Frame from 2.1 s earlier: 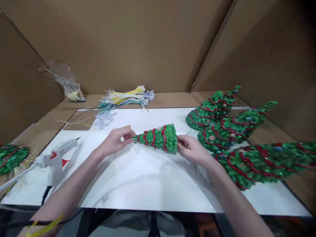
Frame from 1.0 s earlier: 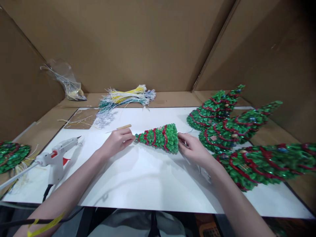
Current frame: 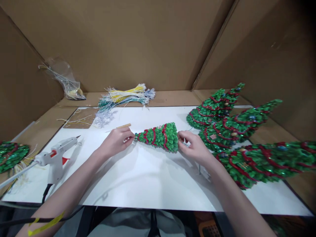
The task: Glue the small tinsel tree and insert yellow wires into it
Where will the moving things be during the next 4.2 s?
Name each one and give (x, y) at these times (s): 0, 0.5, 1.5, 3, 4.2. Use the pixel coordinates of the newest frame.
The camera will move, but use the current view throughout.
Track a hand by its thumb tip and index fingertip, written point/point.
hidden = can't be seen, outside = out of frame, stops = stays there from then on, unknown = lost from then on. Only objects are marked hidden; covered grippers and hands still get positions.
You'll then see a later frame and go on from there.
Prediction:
left hand: (132, 137)/(135, 140) (132, 137)/(134, 138) (133, 135)/(135, 137) (134, 134)/(134, 134) (133, 132)/(133, 134)
right hand: (179, 141)/(182, 145) (178, 141)/(180, 146) (176, 141)/(180, 147) (173, 144)/(175, 149) (170, 146)/(173, 151)

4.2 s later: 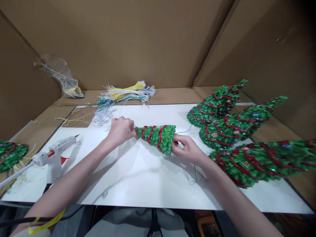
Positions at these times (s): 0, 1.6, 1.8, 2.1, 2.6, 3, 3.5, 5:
white hot glue gun with red trigger: (54, 155) (54, 155) (54, 155) (69, 152) (106, 147) (117, 144) stops
left hand: (133, 131)/(132, 132) (61, 173)/(50, 174) (71, 164)/(53, 178) unknown

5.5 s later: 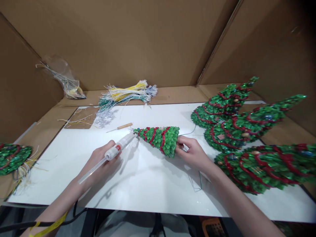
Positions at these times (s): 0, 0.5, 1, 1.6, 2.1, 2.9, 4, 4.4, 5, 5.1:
white hot glue gun with red trigger: (119, 147) (120, 147) (120, 147) (119, 147) (118, 147) (113, 148) (77, 159) (75, 160) stops
left hand: (119, 153)/(111, 157) (120, 152)/(112, 156) (119, 153)/(112, 156) (118, 153)/(111, 157) (117, 154)/(110, 158) (114, 156)/(107, 159) (77, 174)/(68, 176) (52, 194)/(45, 214) (121, 156)/(123, 161) (127, 146)/(131, 145)

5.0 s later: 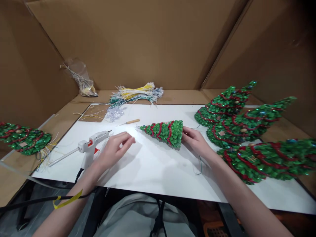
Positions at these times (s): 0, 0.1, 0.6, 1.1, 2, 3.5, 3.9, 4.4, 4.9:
small green tinsel tree with red garland: (165, 133) (165, 133) (169, 133) (170, 133) stops
left hand: (133, 141)/(133, 147) (138, 134)/(140, 135) (142, 138)/(144, 136) (146, 139)/(144, 142) (145, 138)/(144, 141) (145, 139)/(144, 142) stops

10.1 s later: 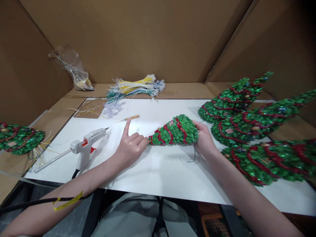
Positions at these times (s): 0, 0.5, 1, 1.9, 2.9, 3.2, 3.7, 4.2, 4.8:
right hand: (185, 131)/(182, 124) (185, 131)/(182, 124) (187, 130)/(188, 130) stops

